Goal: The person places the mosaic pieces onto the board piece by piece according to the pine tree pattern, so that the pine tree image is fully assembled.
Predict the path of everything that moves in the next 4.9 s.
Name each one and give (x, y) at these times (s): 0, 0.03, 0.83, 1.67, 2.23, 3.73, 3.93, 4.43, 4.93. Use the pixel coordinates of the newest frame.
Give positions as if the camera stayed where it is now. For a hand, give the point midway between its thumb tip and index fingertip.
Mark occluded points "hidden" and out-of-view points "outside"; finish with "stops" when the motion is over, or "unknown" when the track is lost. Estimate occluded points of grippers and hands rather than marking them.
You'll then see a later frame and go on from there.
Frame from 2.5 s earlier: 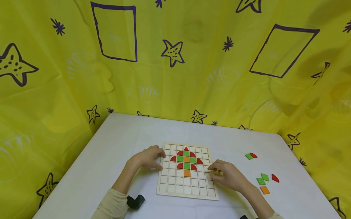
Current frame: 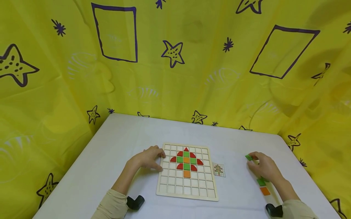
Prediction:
green square tile: (249, 158) (249, 157) (247, 159) (242, 162) (232, 163) (202, 176) (199, 175) (194, 174) (193, 174)
right hand: (252, 161) (252, 161) (250, 161) (245, 164) (235, 164) (205, 178) (202, 180) (199, 180) (197, 179)

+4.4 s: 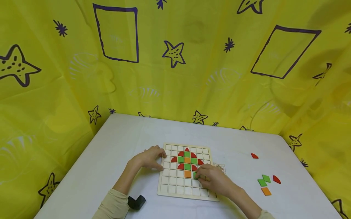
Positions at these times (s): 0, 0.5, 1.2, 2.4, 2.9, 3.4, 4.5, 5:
green square tile: (266, 178) (266, 178) (266, 178) (266, 178) (266, 178) (267, 179) (254, 173) (239, 170)
right hand: (200, 180) (198, 180) (212, 180) (249, 177) (262, 179) (268, 179) (256, 175) (241, 172)

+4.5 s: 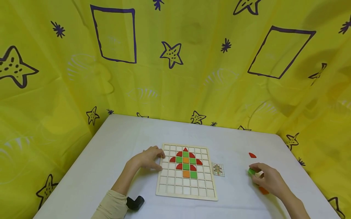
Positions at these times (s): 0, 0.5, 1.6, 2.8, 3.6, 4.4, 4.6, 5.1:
green square tile: (252, 172) (237, 169) (210, 171) (182, 175) (179, 173) stops
right hand: (254, 174) (239, 171) (212, 173) (185, 177) (182, 178) (199, 176) (205, 176) (217, 173)

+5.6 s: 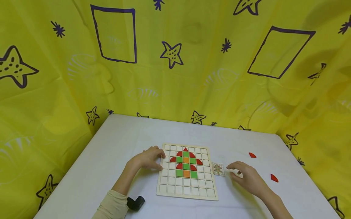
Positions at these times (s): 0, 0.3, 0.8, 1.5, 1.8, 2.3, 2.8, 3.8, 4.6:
red quarter-circle tile: (274, 178) (274, 178) (274, 178) (274, 178) (274, 177) (274, 177) (273, 177) (256, 172) (237, 169)
right hand: (232, 173) (239, 174) (253, 173) (271, 175) (274, 177) (274, 178) (273, 179) (259, 177) (240, 174)

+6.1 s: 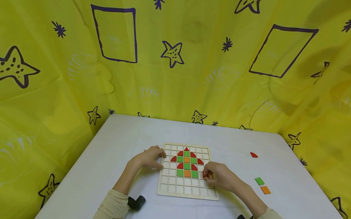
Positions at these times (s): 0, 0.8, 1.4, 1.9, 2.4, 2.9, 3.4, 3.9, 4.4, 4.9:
right hand: (208, 178) (204, 178) (210, 176) (220, 174) (229, 172) (239, 170) (250, 164) (254, 158) stops

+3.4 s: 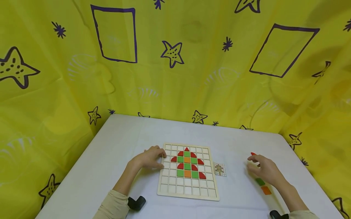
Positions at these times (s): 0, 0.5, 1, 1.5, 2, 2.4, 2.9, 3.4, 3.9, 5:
red quarter-circle tile: (253, 154) (254, 155) (253, 154) (252, 153) (253, 157) (254, 158) (251, 160) (251, 161) (248, 162) (231, 162)
right hand: (251, 165) (255, 159) (255, 157) (254, 156) (257, 159) (259, 162) (256, 162) (253, 163) (251, 166) (233, 165)

